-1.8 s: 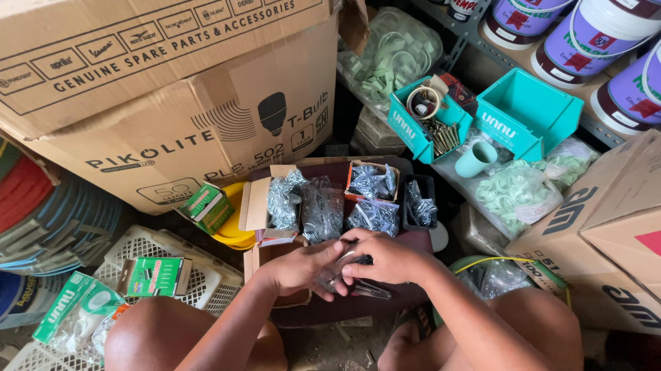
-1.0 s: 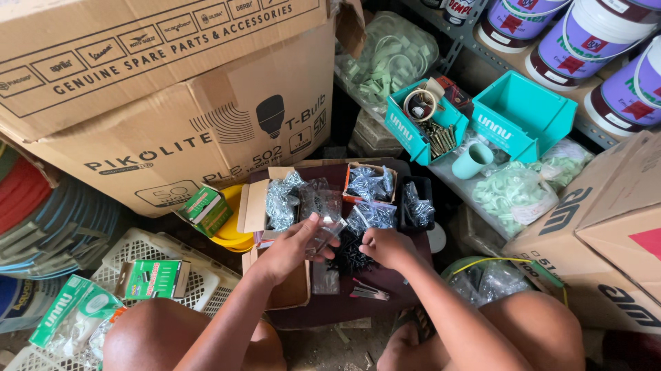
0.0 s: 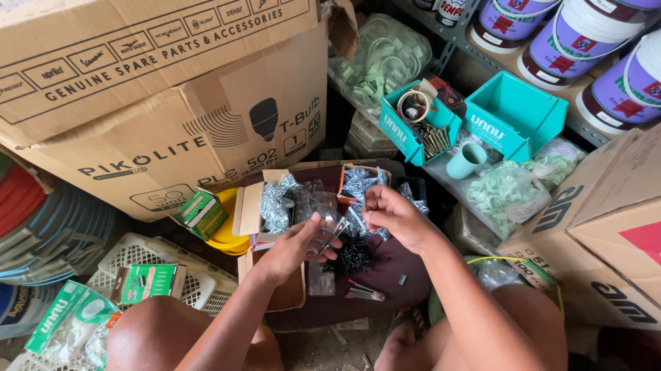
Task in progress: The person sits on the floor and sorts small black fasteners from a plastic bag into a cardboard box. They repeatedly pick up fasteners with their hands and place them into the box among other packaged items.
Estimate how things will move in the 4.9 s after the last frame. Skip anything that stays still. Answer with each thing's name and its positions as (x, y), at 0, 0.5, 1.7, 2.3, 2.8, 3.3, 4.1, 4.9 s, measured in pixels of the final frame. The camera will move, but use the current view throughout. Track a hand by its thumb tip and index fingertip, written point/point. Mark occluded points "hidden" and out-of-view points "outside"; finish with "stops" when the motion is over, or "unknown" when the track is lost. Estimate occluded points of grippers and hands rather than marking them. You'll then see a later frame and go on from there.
small clear plastic bag: (327, 231) (335, 237) (334, 247) (327, 237) (331, 236) (338, 249) (339, 252) (333, 236)
black screw: hidden hidden hidden hidden (376, 224) (348, 237) hidden hidden
left hand: (317, 212)/(337, 228) (328, 220)/(342, 234) (335, 223)/(340, 235) (322, 216)/(333, 232) (326, 217)/(339, 234) (338, 226)/(347, 245) (337, 227)/(346, 243) (324, 218)/(338, 236)
right hand: (367, 217)/(361, 198) (358, 215)/(355, 207) (350, 250)/(345, 247) (382, 258)/(380, 256) (379, 229)/(374, 225) (354, 238)/(348, 238) (351, 259)/(349, 249) (377, 247)/(372, 246)

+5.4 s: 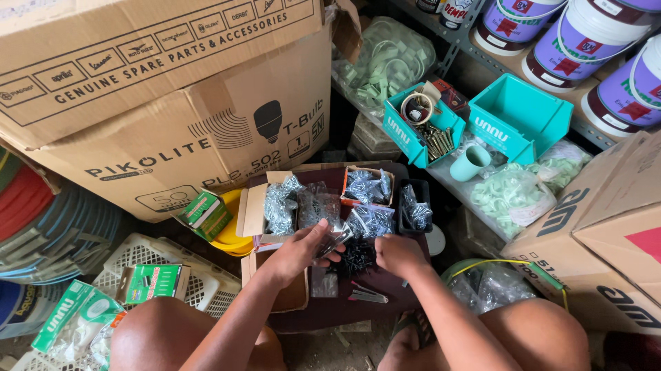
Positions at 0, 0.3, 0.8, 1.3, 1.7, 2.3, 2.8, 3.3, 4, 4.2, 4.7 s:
small clear plastic bag: (333, 237) (335, 237) (337, 248) (339, 248) (340, 243) (337, 237) (331, 238) (331, 236) (340, 238) (343, 237) (346, 235)
black screw: hidden (375, 208) (350, 236) hidden hidden hidden hidden hidden hidden hidden hidden
left hand: (325, 219)/(339, 235) (327, 219)/(341, 235) (335, 225)/(347, 243) (336, 227)/(347, 243) (335, 224)/(347, 239) (329, 221)/(341, 237) (324, 219)/(337, 235) (324, 219)/(337, 234) (330, 221)/(345, 239) (333, 221)/(347, 240) (338, 219)/(351, 239)
right hand: (377, 255)/(381, 253) (376, 216)/(374, 204) (353, 239)/(350, 232) (353, 242)/(347, 239) (357, 250)/(351, 238) (371, 219)/(367, 218) (372, 252)/(367, 249) (399, 250)/(398, 251) (375, 230)/(368, 219) (371, 222)/(369, 215) (372, 223)/(370, 215)

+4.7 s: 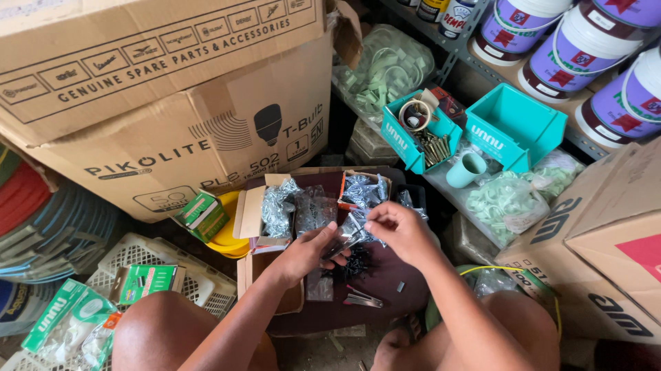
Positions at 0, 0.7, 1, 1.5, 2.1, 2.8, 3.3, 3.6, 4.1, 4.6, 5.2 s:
small clear plastic bag: (343, 238) (345, 249) (346, 241) (341, 249) (331, 240) (330, 240) (331, 241) (336, 247) (336, 244) (339, 250) (339, 251)
black screw: (365, 222) (353, 236) hidden hidden hidden hidden hidden hidden hidden hidden hidden
black screw: hidden hidden hidden hidden hidden hidden (371, 222) (351, 239) hidden hidden hidden
right hand: (368, 227)/(367, 219) (356, 238)/(355, 233) (364, 237)/(352, 231) (356, 252)/(358, 245) (360, 255)/(363, 249) (363, 250)/(360, 250) (374, 227)/(371, 219) (353, 243)/(350, 235) (364, 248)/(347, 237) (356, 255)/(346, 242) (352, 256)/(343, 250)

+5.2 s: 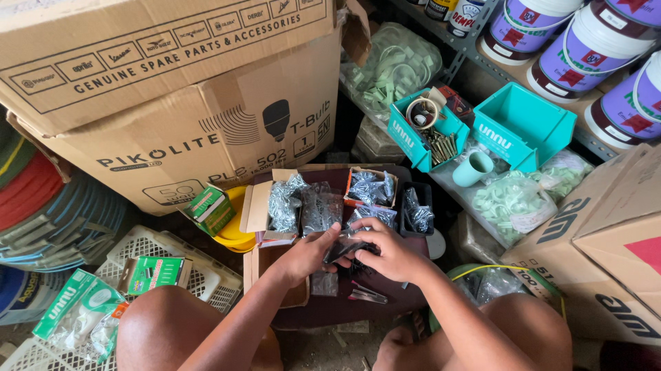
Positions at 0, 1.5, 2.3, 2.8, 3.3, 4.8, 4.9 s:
small clear plastic bag: (344, 246) (331, 233) (332, 233) (334, 236) (340, 239) (342, 245) (342, 244)
left hand: (339, 222)/(352, 247) (326, 214)/(341, 239) (326, 214)/(342, 238) (329, 215)/(345, 239) (334, 218)/(349, 242) (340, 222)/(352, 241) (339, 222)/(351, 241)
right hand: (357, 252)/(349, 246) (385, 255)/(386, 260) (374, 268)/(378, 268) (374, 215)/(373, 210) (379, 223)/(375, 217) (357, 251)/(350, 243) (358, 247)/(351, 239)

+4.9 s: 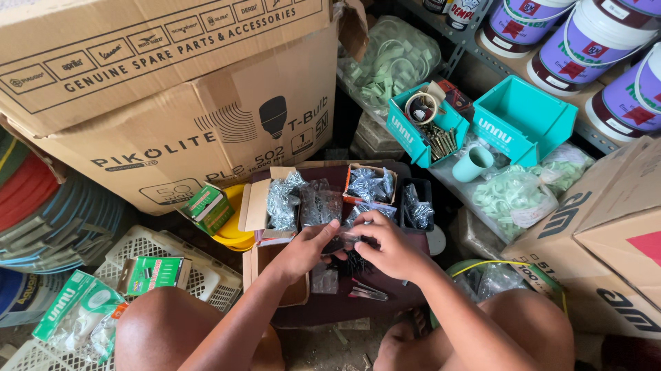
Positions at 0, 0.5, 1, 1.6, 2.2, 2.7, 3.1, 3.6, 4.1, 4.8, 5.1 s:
small clear plastic bag: (341, 242) (339, 268) (339, 286) (331, 243) (336, 239) (341, 250) (340, 251) (339, 244) (339, 247) (336, 239) (335, 239)
black screw: hidden hidden hidden hidden (378, 211) (354, 237) (346, 240) hidden hidden hidden hidden
left hand: (338, 219)/(350, 238) (338, 239)/(358, 260) (343, 254)/(368, 279) (332, 221)/(347, 237) (330, 219)/(344, 234) (340, 225)/(355, 253) (341, 225)/(354, 253) (331, 218)/(351, 247) (333, 220)/(347, 248) (333, 218)/(346, 228) (332, 221)/(346, 228)
right hand: (357, 245)/(350, 236) (379, 242)/(376, 243) (370, 264)/(377, 249) (369, 247)/(372, 244) (376, 216)/(375, 207) (356, 241)/(352, 229) (348, 238)/(352, 226) (362, 223)/(356, 216) (347, 249)/(349, 246) (391, 250)/(395, 251) (394, 250)/(397, 252)

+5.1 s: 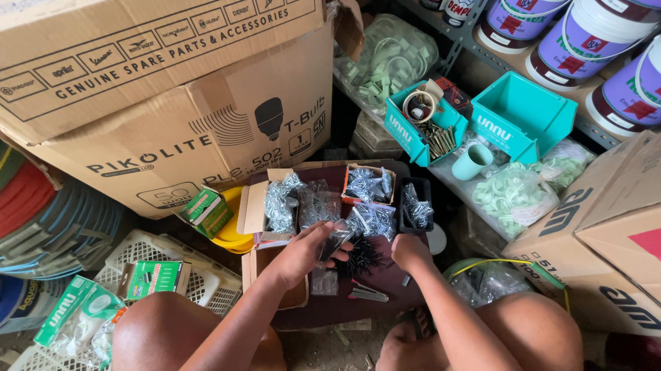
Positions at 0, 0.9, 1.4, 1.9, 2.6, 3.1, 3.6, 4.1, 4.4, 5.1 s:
small clear plastic bag: (334, 241) (342, 250) (340, 253) (336, 245) (330, 242) (339, 249) (340, 254) (345, 246) (346, 246) (352, 245)
black screw: (386, 259) (356, 230) (347, 237) hidden hidden hidden hidden hidden hidden hidden
black screw: hidden hidden hidden hidden hidden (358, 227) (343, 241) hidden hidden hidden
left hand: (330, 223)/(344, 229) (334, 223)/(358, 241) (334, 222)/(360, 246) (328, 218)/(350, 234) (324, 217)/(342, 232) (331, 221)/(352, 239) (336, 222)/(361, 243) (334, 218)/(362, 230) (334, 218)/(361, 230) (371, 257)/(369, 234)
right hand: (395, 250)/(398, 252) (357, 226)/(360, 223) (348, 235)/(349, 230) (364, 219)/(354, 213) (368, 243)/(366, 240) (360, 232)/(358, 223) (349, 244)/(349, 238) (365, 251)/(352, 235) (352, 246)/(354, 239) (363, 247)/(363, 249)

